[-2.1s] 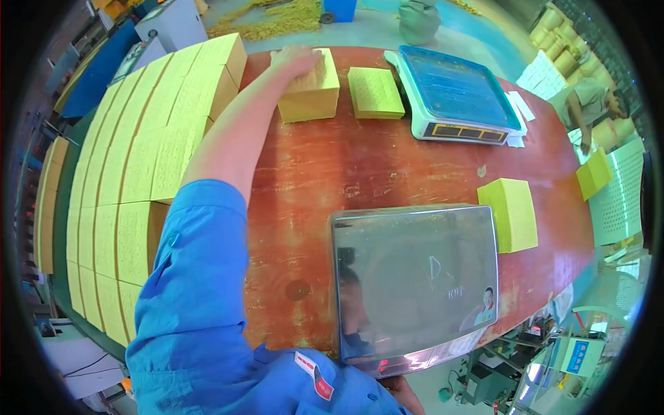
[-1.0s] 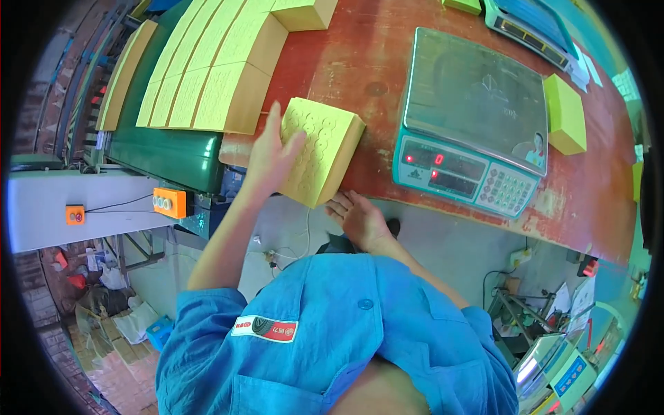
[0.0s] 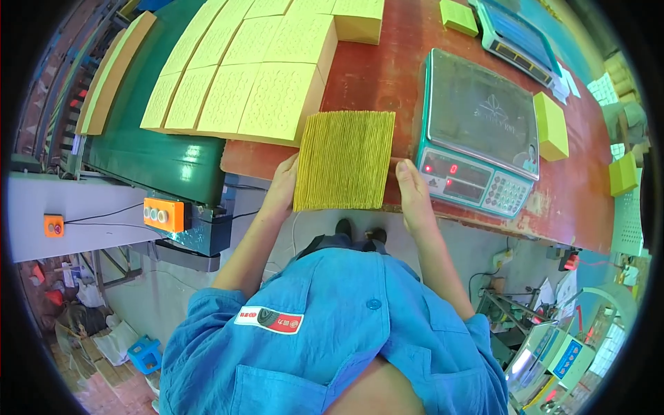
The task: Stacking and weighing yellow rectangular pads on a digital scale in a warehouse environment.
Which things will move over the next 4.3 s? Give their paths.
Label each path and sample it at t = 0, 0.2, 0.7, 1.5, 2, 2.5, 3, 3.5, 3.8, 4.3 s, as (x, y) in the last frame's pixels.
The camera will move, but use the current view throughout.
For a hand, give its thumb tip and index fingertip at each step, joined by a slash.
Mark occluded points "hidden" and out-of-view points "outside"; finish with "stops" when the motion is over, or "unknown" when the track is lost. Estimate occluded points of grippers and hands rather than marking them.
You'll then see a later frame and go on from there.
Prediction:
thick stack of yellow paper: (343, 162) (349, 164) (372, 140) (523, 93) (527, 108) stops
medium stack of yellow paper: (551, 127) (551, 127) (551, 127) (551, 127) (551, 127) (548, 203) (540, 229) (591, 202) (565, 67) (530, 65)
left hand: (307, 154)/(318, 153) (314, 158)/(331, 158) (313, 125)/(354, 120) (486, 72)/(463, 47) (533, 175)/(545, 137) (525, 223)/(512, 222) (535, 237)/(515, 222) (588, 210)/(566, 187) (574, 57)/(542, 47) (528, 51)/(496, 50)
right hand: (394, 168)/(385, 168) (387, 177)/(385, 164) (406, 183)/(422, 146) (526, 105)/(530, 90) (555, 92)/(553, 89) (546, 169)/(545, 169) (562, 238)/(558, 233) (589, 222)/(576, 202) (588, 87)/(566, 78) (560, 85)/(542, 86)

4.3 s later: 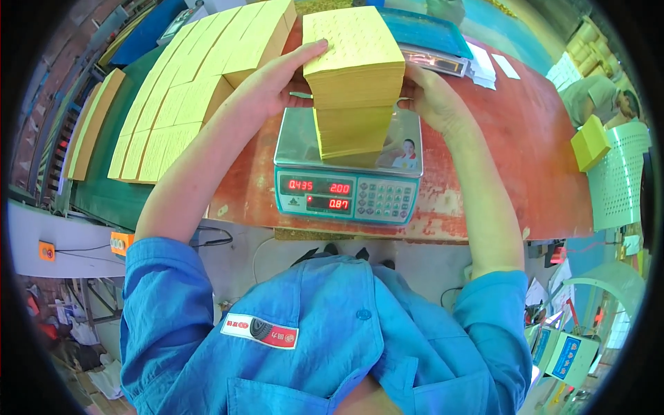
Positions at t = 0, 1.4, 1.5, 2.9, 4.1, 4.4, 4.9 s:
medium stack of yellow paper: (353, 57) (354, 83) stops
thin pad of yellow sheets: hidden hidden hidden hidden (257, 53) (258, 52) (244, 38)
left hand: (328, 46)/(325, 60) (180, 225)/(201, 214) (182, 229)/(204, 217) (239, 32)/(244, 34) (264, 74)/(260, 70) (266, 69)/(263, 67) (238, 41)/(234, 45)
right hand: (402, 60)/(385, 72) (502, 152)/(495, 149) (500, 154)/(493, 151) (467, 201)/(468, 192) (471, 197)/(474, 184) (472, 195)/(474, 183) (474, 202)/(476, 190)

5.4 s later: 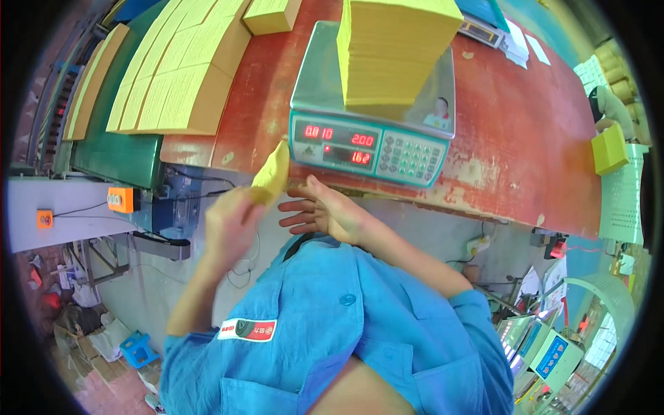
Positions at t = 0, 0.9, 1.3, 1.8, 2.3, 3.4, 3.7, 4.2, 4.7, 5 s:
thin pad of yellow sheets: (271, 174) outside outside outside outside outside stops
left hand: (259, 207)/(254, 200) outside outside outside outside (216, 36)/(222, 40) outside (257, 16)/(255, 17) (265, 19)/(262, 18) (264, 18)/(266, 17)
right hand: (310, 177)/(287, 191) outside outside outside outside (474, 6)/(458, 10) (467, 11)/(451, 18) (520, 124)/(511, 120) (516, 155)/(507, 150) (536, 141)/(527, 130)

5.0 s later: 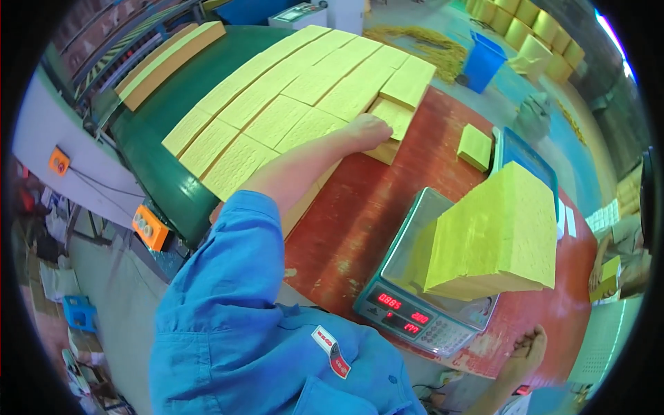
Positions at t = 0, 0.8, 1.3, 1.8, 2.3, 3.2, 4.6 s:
thick stack of yellow paper: (441, 254) (441, 254) (441, 254) (441, 254) (441, 254) (441, 254) (427, 258)
medium stack of yellow paper: (483, 239) (483, 239) (483, 239) (483, 239) (483, 239) (483, 239) (465, 243)
thin pad of yellow sheets: (390, 118) (363, 280) (378, 285) (541, 204) (531, 217) hidden hidden
left hand: (376, 137)/(377, 137) (336, 301)/(343, 290) (325, 285)/(331, 283) (525, 174)/(515, 179) (516, 193)/(503, 201) (329, 128)/(332, 132) (489, 218)/(470, 222)
right hand: (539, 339)/(537, 329) (370, 279)/(346, 273) (388, 330)/(377, 304) (565, 223)/(568, 196) (551, 229)/(557, 203) (556, 255)/(553, 241) (461, 325)/(449, 315)

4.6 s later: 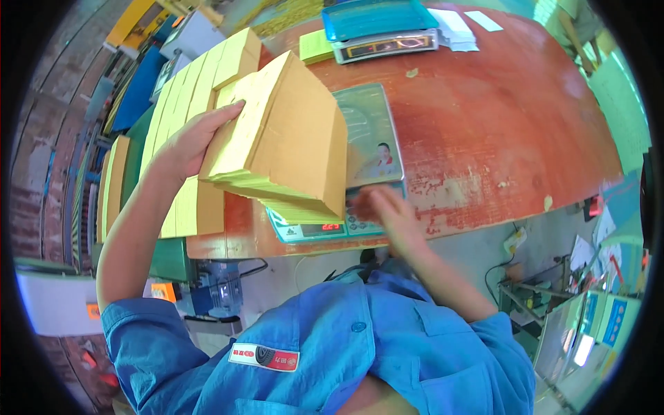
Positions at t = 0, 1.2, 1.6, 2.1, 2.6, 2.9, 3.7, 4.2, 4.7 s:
thick stack of yellow paper: (316, 161) (523, 146) (524, 143) (532, 126) (535, 131) (541, 127) (535, 130) (543, 121) (555, 118)
medium stack of yellow paper: (280, 130) (499, 136) (502, 133) (506, 115) (505, 120) (510, 122) (505, 122) (539, 96) (568, 97)
left hand: (241, 105)/(260, 115) (475, 143)/(474, 135) (480, 131)/(481, 130) (481, 137)/(480, 122) (472, 126)/(469, 116) (480, 142)/(481, 134) (474, 126)/(467, 115) (525, 64)/(515, 66) (557, 62)/(550, 71)
right hand: (373, 193)/(359, 192) (558, 155)/(552, 155) (557, 133)/(540, 135) (546, 162)/(554, 136) (542, 160)/(547, 141) (546, 158)/(551, 141) (541, 156)/(548, 142) (558, 131)/(552, 121) (569, 102)/(554, 98)

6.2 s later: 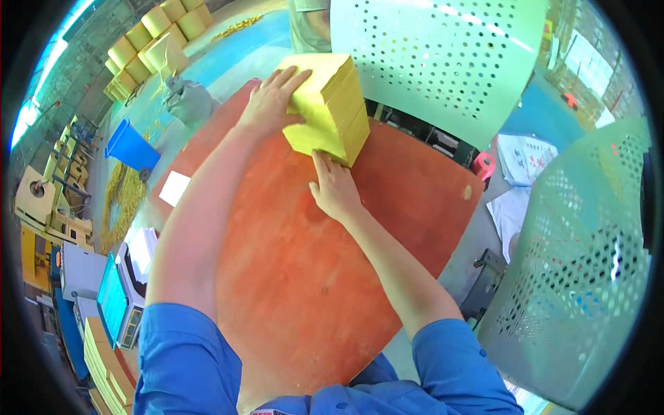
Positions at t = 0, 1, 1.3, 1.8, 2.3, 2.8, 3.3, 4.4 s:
thick stack of yellow paper: (340, 130) (333, 103) stops
medium stack of yellow paper: (327, 106) (301, 96) stops
short stack of yellow paper: (122, 386) (122, 386) (122, 386) (122, 386) (131, 385) outside outside outside
left hand: (296, 117)/(307, 70) outside outside (129, 396)/(122, 392) (137, 389)/(124, 382) outside outside outside
right hand: (312, 184)/(316, 152) (230, 274)/(218, 263) outside outside outside outside outside outside

